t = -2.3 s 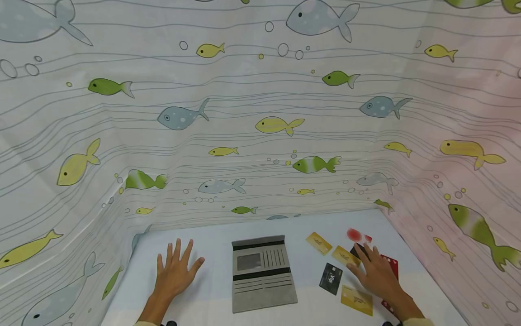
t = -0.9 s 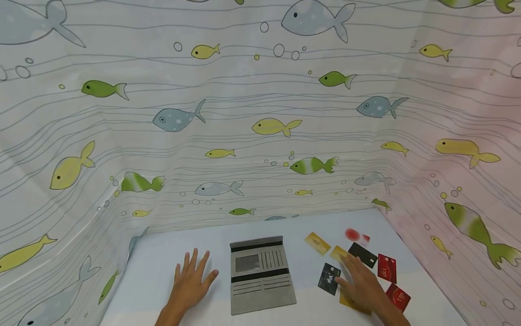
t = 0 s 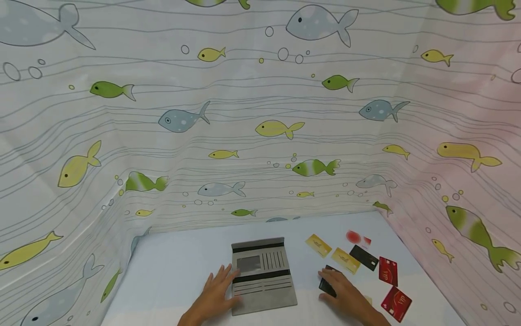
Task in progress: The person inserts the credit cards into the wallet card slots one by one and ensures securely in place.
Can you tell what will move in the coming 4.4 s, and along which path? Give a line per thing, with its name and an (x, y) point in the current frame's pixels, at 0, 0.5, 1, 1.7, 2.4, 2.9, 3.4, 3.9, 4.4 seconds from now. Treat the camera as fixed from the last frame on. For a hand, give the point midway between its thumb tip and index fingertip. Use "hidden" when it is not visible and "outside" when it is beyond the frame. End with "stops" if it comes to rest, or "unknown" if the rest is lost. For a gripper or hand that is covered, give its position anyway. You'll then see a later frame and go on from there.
black VIP card: (328, 281) (330, 279) (330, 279) (331, 278) (331, 278) (331, 277) (302, 272) (287, 270) (266, 267)
right hand: (314, 287) (322, 290) (327, 283) (329, 279) (329, 277) (328, 267) (303, 266) (290, 267) (271, 265)

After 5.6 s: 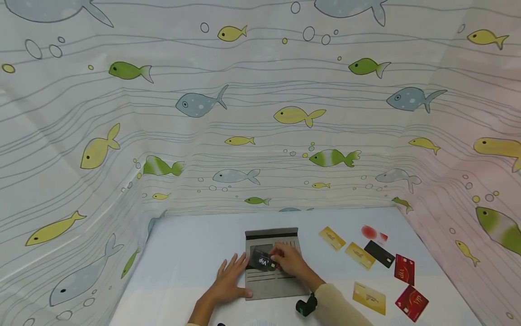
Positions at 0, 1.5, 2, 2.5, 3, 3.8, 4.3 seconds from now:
right hand: (266, 259) (262, 268) (262, 270) (263, 272) stops

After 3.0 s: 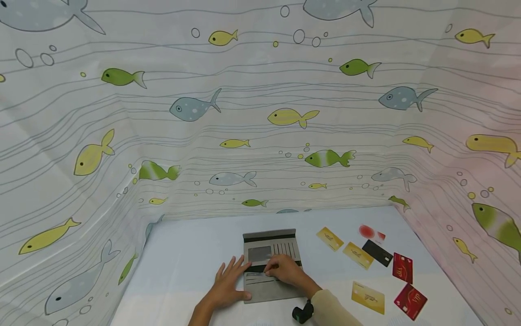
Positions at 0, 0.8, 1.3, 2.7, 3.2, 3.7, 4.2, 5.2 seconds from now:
right hand: (260, 276) (260, 277) (261, 276) (261, 274) (260, 272) (260, 272) (263, 268) (330, 271)

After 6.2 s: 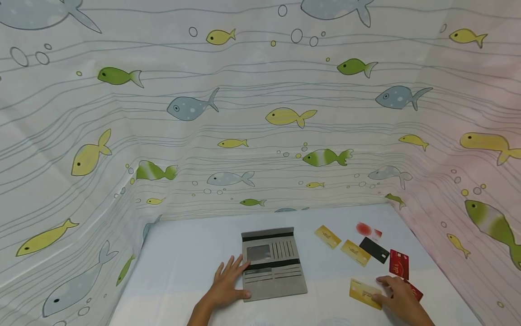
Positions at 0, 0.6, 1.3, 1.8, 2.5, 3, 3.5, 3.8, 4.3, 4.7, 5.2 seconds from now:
gold VIP card: (366, 294) (366, 293) (367, 292) (367, 288) (344, 278) (319, 273) (299, 267) (286, 265) (279, 261) (268, 262) (259, 262)
right hand: (368, 292) (369, 301) (372, 294) (374, 286) (352, 273) (326, 267) (306, 263) (294, 261) (285, 257) (273, 257) (265, 262)

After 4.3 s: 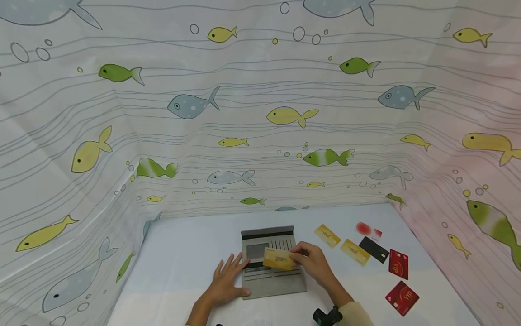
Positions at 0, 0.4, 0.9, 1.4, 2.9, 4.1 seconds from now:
gold VIP card: (279, 260) (267, 261) (259, 261) (259, 261) (259, 267) (259, 272)
right hand: (285, 256) (273, 256) (265, 261) (265, 262) (263, 263) (262, 269)

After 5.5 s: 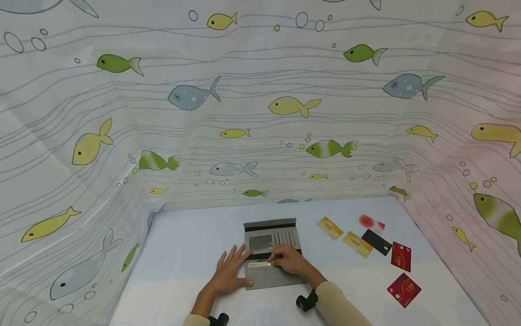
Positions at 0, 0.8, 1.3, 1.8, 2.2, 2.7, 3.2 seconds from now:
right hand: (265, 265) (264, 265) (263, 265) (262, 266) (263, 265) (276, 261) (298, 262)

